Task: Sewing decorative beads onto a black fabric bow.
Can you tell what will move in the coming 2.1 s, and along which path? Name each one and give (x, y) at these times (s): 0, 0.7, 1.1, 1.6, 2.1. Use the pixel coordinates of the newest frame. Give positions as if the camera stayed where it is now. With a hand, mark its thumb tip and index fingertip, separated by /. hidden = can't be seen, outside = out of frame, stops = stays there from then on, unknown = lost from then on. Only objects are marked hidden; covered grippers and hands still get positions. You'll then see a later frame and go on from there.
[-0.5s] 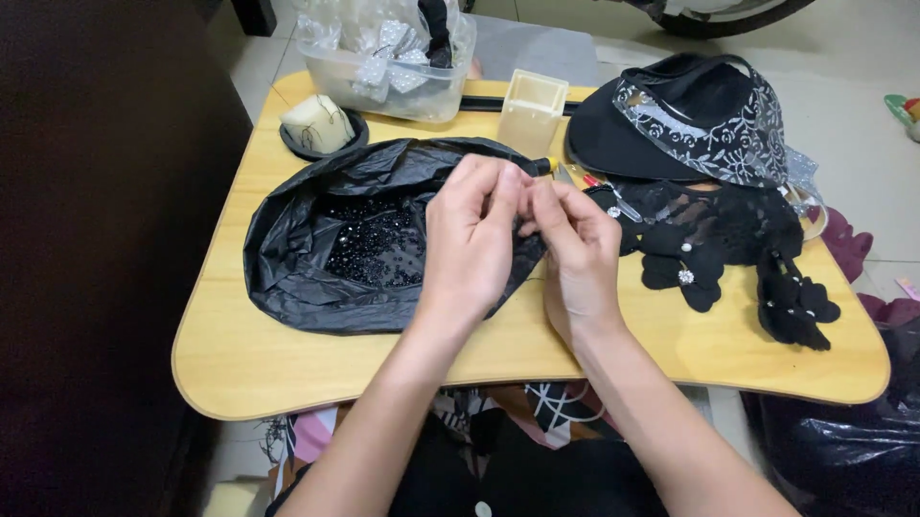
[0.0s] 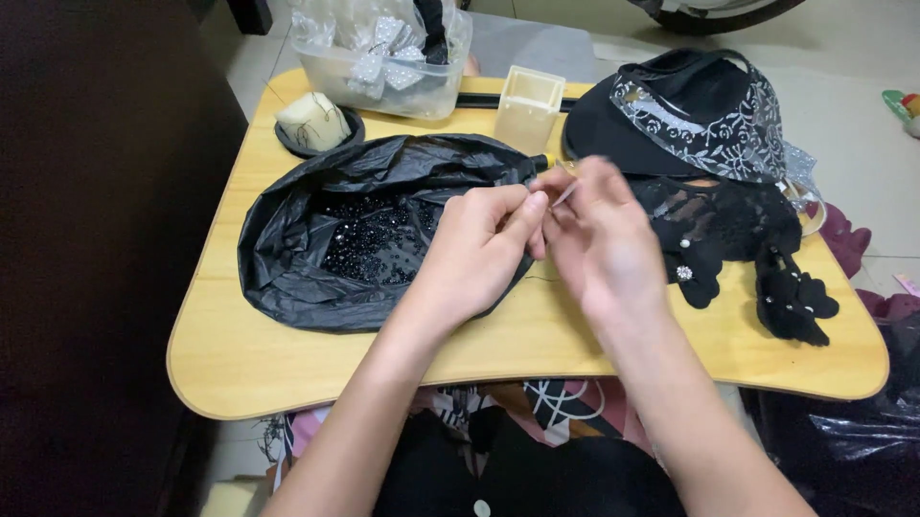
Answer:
black fabric bow piece with beaded edge: (501, 220) (484, 217) (486, 231) (509, 231) (497, 197)
sewing needle with black thread: (565, 194) (532, 207) (513, 214) (553, 210) (534, 216)
left hand: (534, 198)/(542, 255) (522, 201)/(512, 249) (503, 216)/(500, 259) (512, 254)/(510, 240) (500, 229)/(476, 181)
right hand: (584, 170)/(575, 179) (635, 161)/(628, 132) (522, 214)/(507, 246) (562, 191)/(555, 218) (545, 212)/(535, 214)

